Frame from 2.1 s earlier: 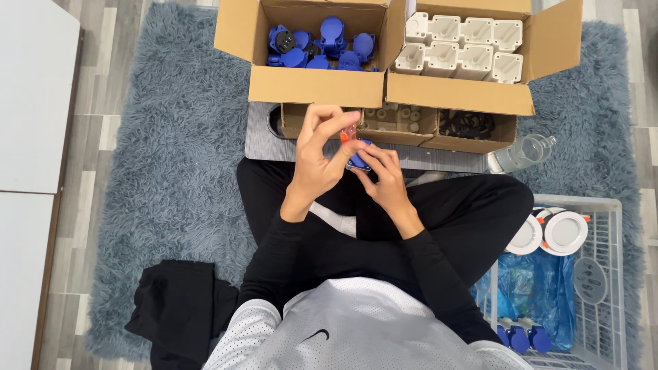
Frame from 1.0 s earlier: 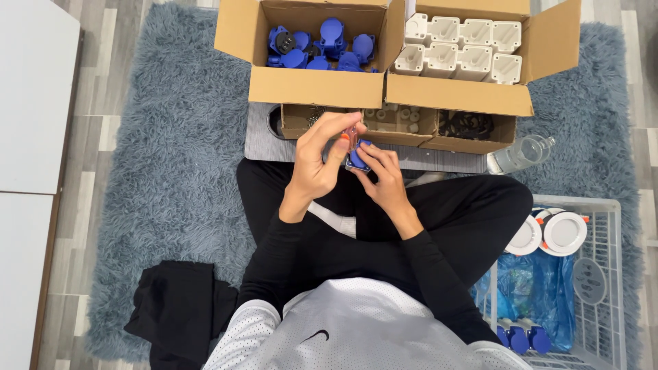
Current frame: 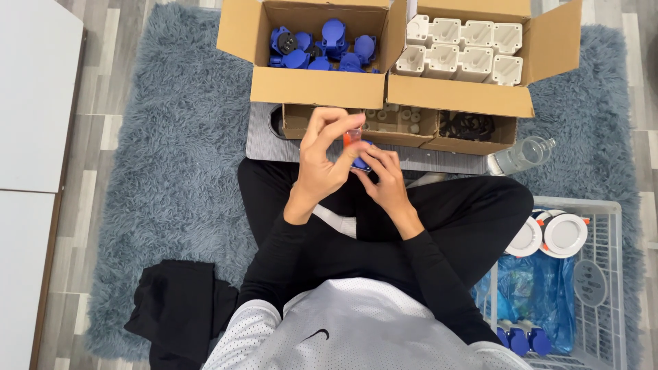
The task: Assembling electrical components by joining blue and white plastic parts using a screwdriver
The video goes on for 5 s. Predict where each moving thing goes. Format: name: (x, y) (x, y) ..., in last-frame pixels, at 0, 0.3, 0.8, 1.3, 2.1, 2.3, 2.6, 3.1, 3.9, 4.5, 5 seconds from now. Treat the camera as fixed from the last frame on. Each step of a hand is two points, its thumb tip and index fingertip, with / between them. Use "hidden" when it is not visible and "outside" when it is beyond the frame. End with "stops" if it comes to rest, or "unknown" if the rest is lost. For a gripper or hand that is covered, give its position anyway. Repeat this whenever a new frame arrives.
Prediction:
orange-handled screwdriver: (352, 137) (353, 140) (354, 143) (357, 139) (355, 142) (356, 135) (355, 143) (353, 139) (348, 154) (377, 281) (363, 273)
left hand: (366, 144)/(362, 114) (361, 147)/(368, 122) (365, 150)/(366, 123) (364, 147)/(368, 121) (371, 151)/(366, 119) (358, 142)/(364, 117) (371, 149)/(367, 118) (366, 144)/(363, 116) (364, 171)/(361, 128) (383, 289)/(398, 276) outside
right hand: (354, 168)/(362, 153) (353, 168)/(359, 151) (352, 168)/(359, 154) (353, 168)/(361, 153) (355, 168)/(360, 154) (353, 168)/(359, 151) (354, 169)/(361, 156) (352, 168)/(360, 155) (355, 168)/(359, 155) (347, 169)/(369, 140) (347, 169)/(371, 141)

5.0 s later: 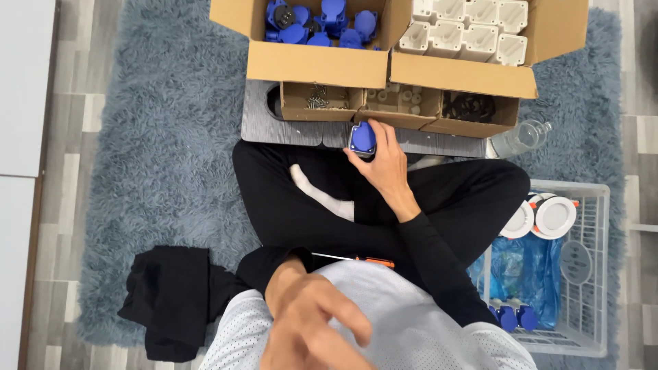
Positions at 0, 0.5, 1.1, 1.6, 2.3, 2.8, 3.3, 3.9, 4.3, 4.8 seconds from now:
blue and white plastic socket: (363, 140) (371, 160) (398, 190) (402, 205) (402, 213) (393, 216) (395, 213) (393, 211) stops
right hand: (346, 151)/(371, 122) (358, 171)/(382, 140) (395, 207)/(417, 168) (404, 221)/(417, 196) (412, 221)/(414, 196) (399, 234)/(407, 201) (399, 222)/(401, 194) (398, 228)/(404, 189) (392, 227)/(402, 195) (397, 219)/(399, 191)

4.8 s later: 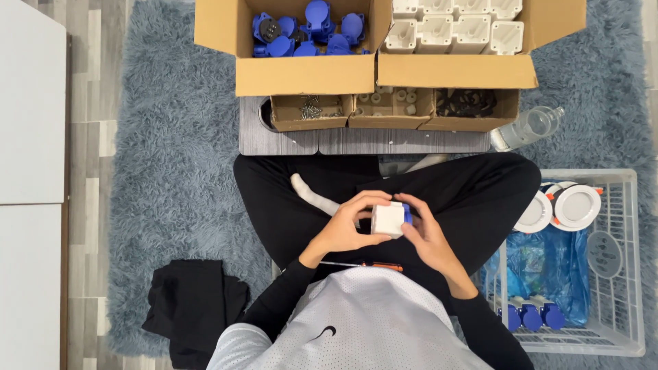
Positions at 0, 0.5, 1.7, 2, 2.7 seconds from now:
blue and white plastic socket: (391, 218) (386, 217) (572, 302) (568, 309) hidden
left hand: (389, 237)/(390, 202) (386, 232)/(384, 194) (366, 214)/(367, 201) (367, 216)/(367, 202) (286, 175)/(275, 185)
right hand: (400, 225)/(400, 195) (384, 234)/(390, 205) (567, 304)/(575, 289) (563, 312)/(564, 296) (581, 230)/(588, 249)

